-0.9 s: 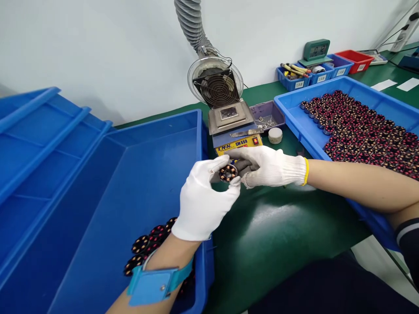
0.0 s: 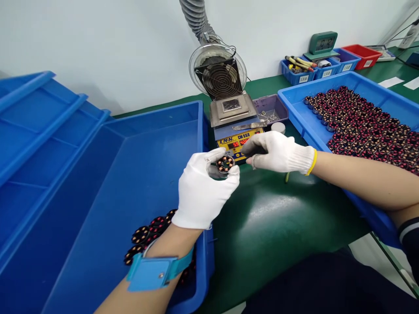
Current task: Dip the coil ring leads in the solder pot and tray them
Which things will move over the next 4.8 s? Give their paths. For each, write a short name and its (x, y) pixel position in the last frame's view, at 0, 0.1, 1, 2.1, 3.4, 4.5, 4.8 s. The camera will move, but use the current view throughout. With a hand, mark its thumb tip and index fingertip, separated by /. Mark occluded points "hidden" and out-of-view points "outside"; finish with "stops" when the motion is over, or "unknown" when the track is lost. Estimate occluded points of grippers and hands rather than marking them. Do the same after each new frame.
black coil ring with copper windings: (225, 164) (226, 165) (228, 164) (239, 161) (235, 165) (241, 157) (238, 154)
left hand: (234, 169)/(222, 150) (235, 169)/(225, 152) (237, 169)/(224, 150) (244, 167)/(235, 156) (249, 172)/(222, 144) (232, 156)/(231, 171) (229, 160)/(225, 175)
right hand: (249, 161)/(243, 154) (247, 165)/(238, 154) (246, 163)/(238, 158) (254, 167)/(252, 165) (246, 161)/(240, 160) (243, 160)/(233, 145) (242, 158)/(237, 148)

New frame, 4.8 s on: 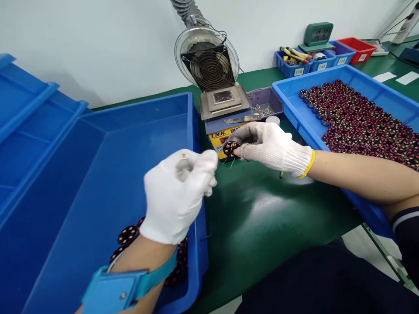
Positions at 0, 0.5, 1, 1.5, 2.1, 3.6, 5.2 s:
black coil ring with copper windings: (231, 148) (231, 144) (225, 80) (215, 84) (208, 80) hidden (224, 73)
left hand: (221, 154)/(217, 170) (201, 144)/(208, 154) (247, 166)/(237, 183) (256, 185)/(246, 195) (248, 166)/(243, 161) (231, 152)/(232, 153) (185, 161)/(174, 155)
right hand: (235, 152)/(229, 142) (233, 148)/(230, 140) (226, 82)/(223, 78) (218, 84)/(216, 79) (207, 77)/(209, 75) (214, 84)/(217, 82) (225, 74)/(226, 73)

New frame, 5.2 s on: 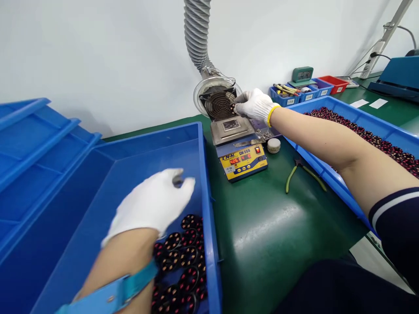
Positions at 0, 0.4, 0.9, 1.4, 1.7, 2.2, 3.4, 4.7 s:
black coil ring with copper windings: (234, 107) (286, 110) hidden hidden hidden hidden hidden hidden
black coil ring with copper windings: hidden hidden hidden hidden (228, 182) (247, 195) (250, 162) (248, 166)
right hand: (236, 109)/(236, 107) (288, 109)/(281, 111) (315, 140)/(311, 136) (293, 136)/(295, 129) (236, 195)/(226, 163) (254, 192)/(244, 187) (251, 165)/(243, 153) (250, 170)/(241, 159)

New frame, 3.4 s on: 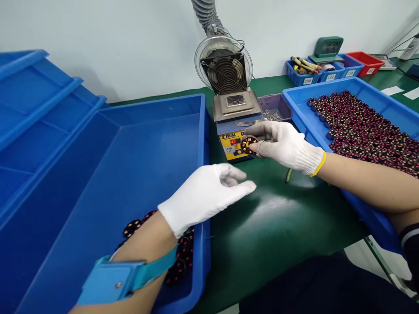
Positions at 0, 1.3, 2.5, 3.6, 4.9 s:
black coil ring with copper windings: (249, 145) (246, 149) (235, 89) hidden (232, 94)
left hand: (257, 187)/(246, 183) (240, 162)/(242, 169) (266, 193)/(260, 194) (266, 195)/(260, 194) (244, 155)/(242, 156)
right hand: (250, 148)/(243, 134) (248, 154)/(239, 140) (238, 93)/(236, 87) (237, 93)/(236, 81) (233, 97)/(236, 99)

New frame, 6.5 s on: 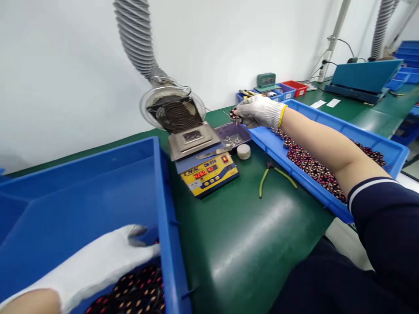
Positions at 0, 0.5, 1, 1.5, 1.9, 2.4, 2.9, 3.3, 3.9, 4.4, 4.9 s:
black coil ring with red windings: hidden hidden hidden (208, 188) (208, 199) (209, 206) (212, 204) (211, 191) (206, 187) (203, 183) (193, 124)

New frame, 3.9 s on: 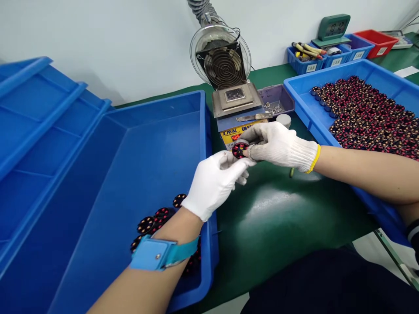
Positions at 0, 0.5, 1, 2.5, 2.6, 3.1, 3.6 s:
black coil ring with red windings: (240, 149) (239, 145) (236, 74) (223, 134) (224, 136) (228, 99) (235, 83)
left hand: (253, 163)/(245, 165) (238, 150)/(235, 163) (266, 180)/(258, 186) (229, 145)/(223, 141) (230, 146)/(224, 141) (236, 146)/(234, 144) (242, 149)/(240, 148)
right hand: (244, 152)/(239, 143) (243, 151)/(236, 141) (243, 80)/(235, 72) (220, 144)/(214, 128) (218, 145)/(218, 141) (229, 104)/(226, 100) (234, 84)/(235, 79)

